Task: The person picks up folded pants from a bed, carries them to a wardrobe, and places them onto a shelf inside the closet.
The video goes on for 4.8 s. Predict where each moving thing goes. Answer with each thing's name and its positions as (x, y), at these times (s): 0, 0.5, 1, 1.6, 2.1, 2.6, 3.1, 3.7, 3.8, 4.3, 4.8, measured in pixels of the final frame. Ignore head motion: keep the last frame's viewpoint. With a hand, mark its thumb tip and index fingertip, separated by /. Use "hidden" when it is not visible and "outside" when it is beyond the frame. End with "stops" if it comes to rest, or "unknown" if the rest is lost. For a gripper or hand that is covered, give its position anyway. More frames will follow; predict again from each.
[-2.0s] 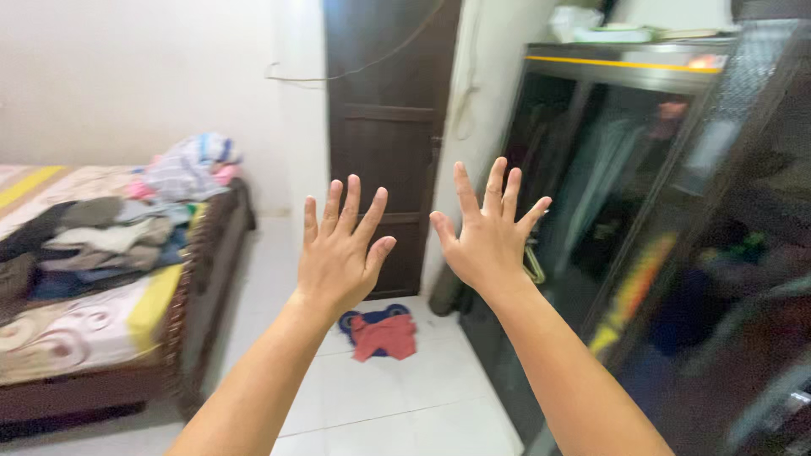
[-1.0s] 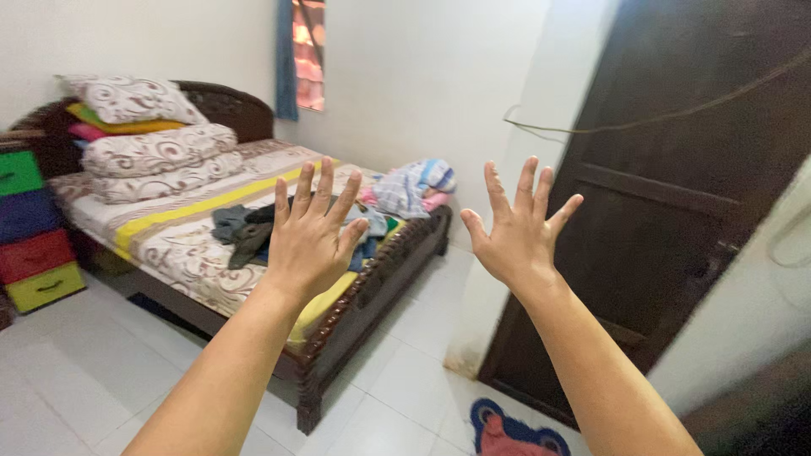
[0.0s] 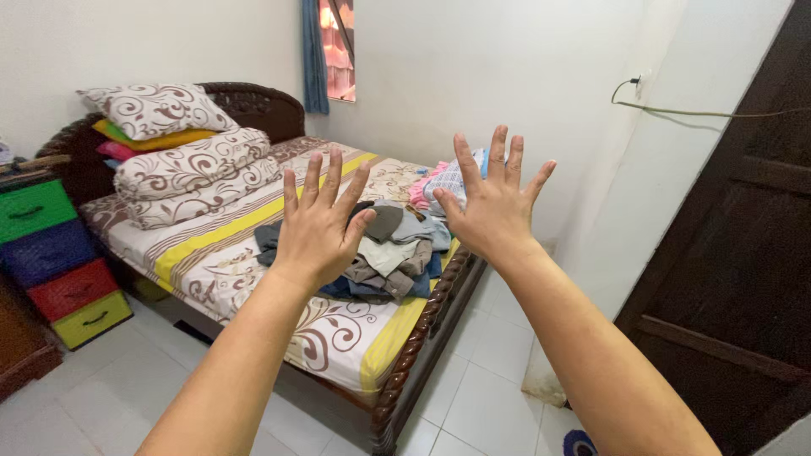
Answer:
black folded pants: (310, 229) (310, 229) (310, 229) (310, 229) (310, 229) (310, 229) (310, 229) (338, 212) (338, 213) (339, 216) (344, 213)
left hand: (370, 214)/(365, 164) (422, 156)/(419, 126) (436, 142)/(433, 120) (393, 106)/(389, 87) (361, 124)/(351, 112) (339, 179)/(324, 182) (341, 201)/(332, 212) (336, 213)/(325, 230) (337, 211)/(323, 228) (338, 220)/(320, 226) (342, 218)/(321, 224)
right hand: (438, 194)/(460, 137) (460, 147)/(471, 109) (466, 136)/(474, 108) (418, 100)/(424, 78) (391, 108)/(396, 97) (374, 165)/(373, 160) (373, 182)/(369, 190) (364, 188)/(364, 203) (362, 190)/(363, 206) (355, 192)/(356, 204) (363, 193)/(367, 198)

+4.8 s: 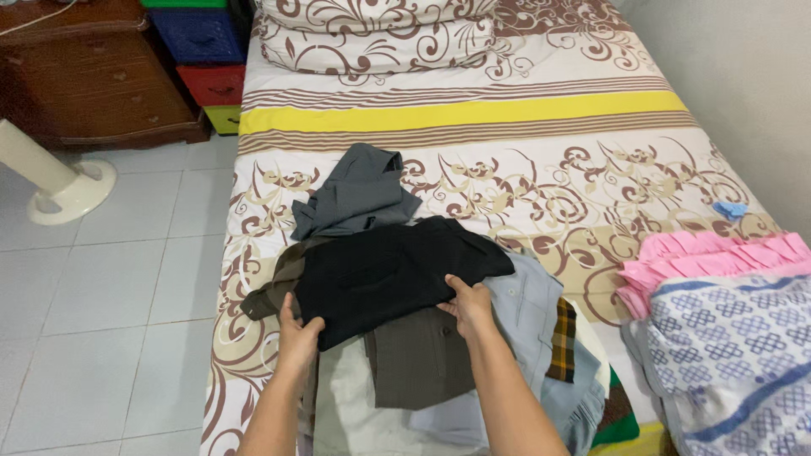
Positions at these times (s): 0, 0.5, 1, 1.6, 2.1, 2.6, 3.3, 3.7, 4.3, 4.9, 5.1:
black folded pants: (393, 274) (437, 352) (455, 352) (455, 342) (434, 312) (440, 330) (440, 322) (452, 306) (441, 320) (437, 327) (441, 328)
left hand: (321, 322)/(290, 294) (361, 317)/(341, 294) (431, 309)/(411, 294) (438, 303)/(422, 272) (395, 291)/(370, 275) (396, 307)/(367, 293) (420, 343)/(391, 329) (404, 285)/(391, 268) (380, 339)/(367, 331) (392, 337)/(396, 332) (386, 346)/(397, 335)
right hand: (449, 275)/(457, 282) (514, 359)/(505, 340) (548, 335)/(525, 332) (508, 340)/(519, 321) (509, 290)/(515, 280) (522, 347)/(527, 354) (456, 399)/(452, 350) (524, 355)/(498, 325) (502, 403)/(515, 371) (485, 373)/(457, 359) (514, 360)/(486, 340)

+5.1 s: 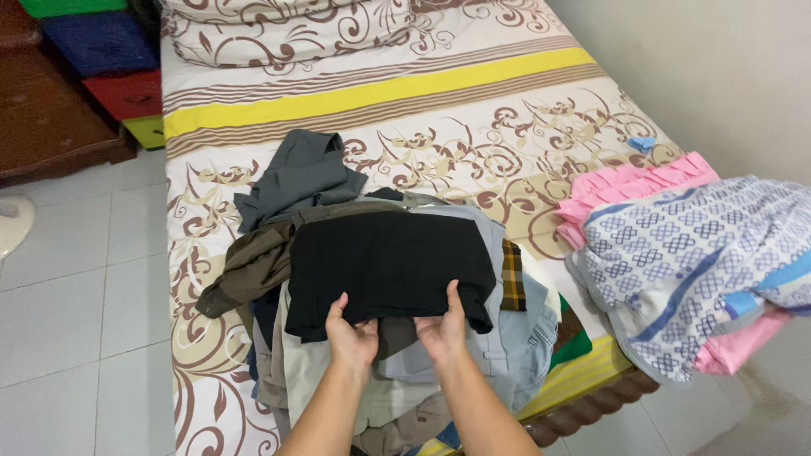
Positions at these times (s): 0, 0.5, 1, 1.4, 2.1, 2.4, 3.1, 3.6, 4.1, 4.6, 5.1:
black folded pants: (389, 270) (373, 244) (90, 260) outside hidden hidden hidden hidden hidden hidden hidden
left hand: (341, 294)/(351, 287) (322, 260)/(310, 262) outside unknown
right hand: (455, 282)/(432, 275) (415, 251)/(420, 231) (191, 246)/(193, 209) outside unknown

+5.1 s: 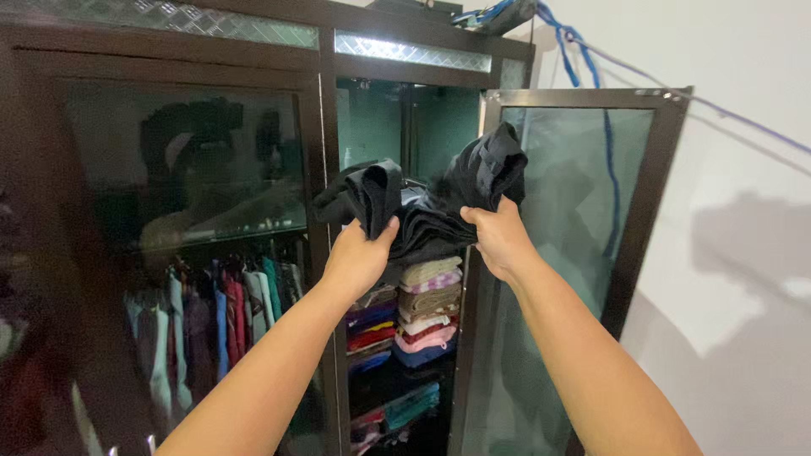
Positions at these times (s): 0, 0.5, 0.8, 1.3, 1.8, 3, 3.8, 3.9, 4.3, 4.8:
black folded pants: (424, 209) (413, 166) (408, 149) (399, 175) (400, 173) (404, 166) (405, 170) (402, 171) (397, 172) (407, 174)
left hand: (396, 222)/(384, 218) (391, 183)/(385, 177) (388, 170)/(380, 167) (361, 180)/(371, 187) (376, 185)/(369, 195) (381, 188)/(385, 173) (393, 172)/(375, 166) (386, 179)/(363, 177) (380, 183)/(357, 180) (376, 180)/(354, 173)
right hand: (466, 211)/(469, 192) (436, 172)/(438, 156) (431, 159)/(431, 153) (430, 186)/(426, 187) (433, 183)/(428, 183) (433, 192)/(421, 173) (414, 168)/(417, 167) (413, 172)/(422, 170) (421, 183)/(437, 184) (421, 176)/(431, 169)

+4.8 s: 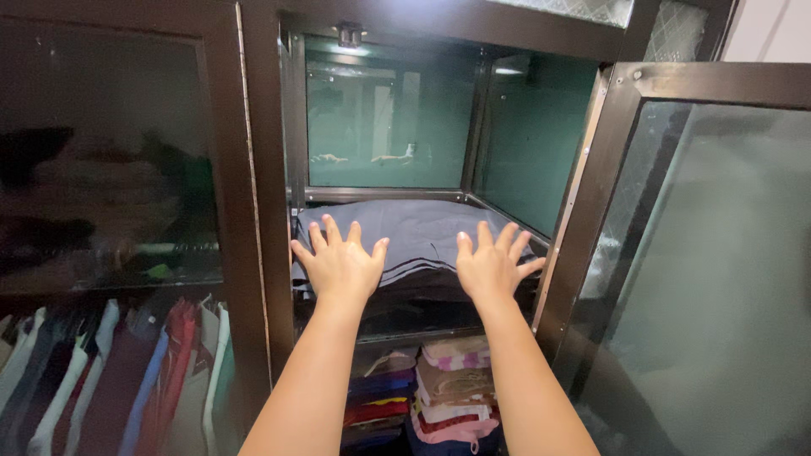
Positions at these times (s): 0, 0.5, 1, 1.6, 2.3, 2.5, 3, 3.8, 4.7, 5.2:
left hand: (382, 242)/(351, 223) (410, 259)/(366, 233) (433, 285)/(393, 238) (425, 291)/(390, 241) (180, 430)/(81, 304) unknown
right hand: (463, 237)/(484, 222) (436, 251)/(448, 230) (428, 273)/(442, 239) (423, 282)/(440, 251) (232, 349)/(255, 238) outside unknown

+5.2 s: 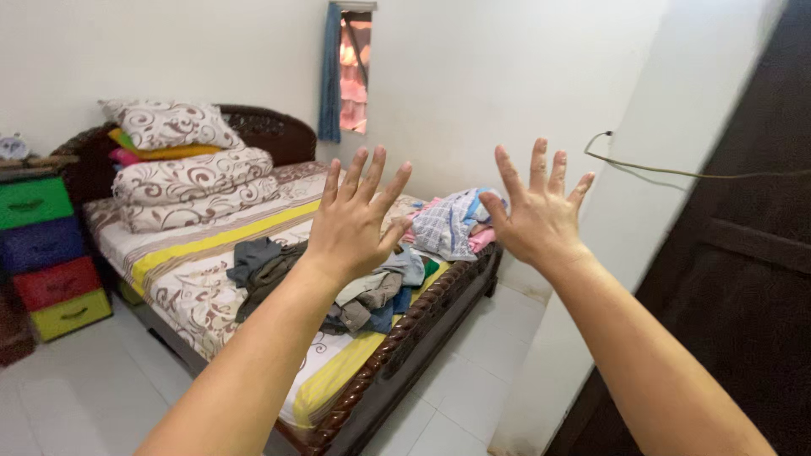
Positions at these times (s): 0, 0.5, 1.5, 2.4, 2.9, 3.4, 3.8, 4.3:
left hand: (407, 223)/(408, 166) (395, 199)/(388, 155) (330, 141)/(323, 113) (306, 164)/(290, 152) (303, 209)/(288, 211) (308, 242)/(301, 249) (313, 242)/(314, 248) (316, 244)/(318, 247)
right hand: (484, 196)/(501, 148) (457, 182)/(466, 146) (357, 134)/(362, 111) (329, 153)/(332, 137) (333, 198)/(335, 186) (337, 222)/(337, 213) (337, 225)/(336, 219) (330, 228)/(327, 224)

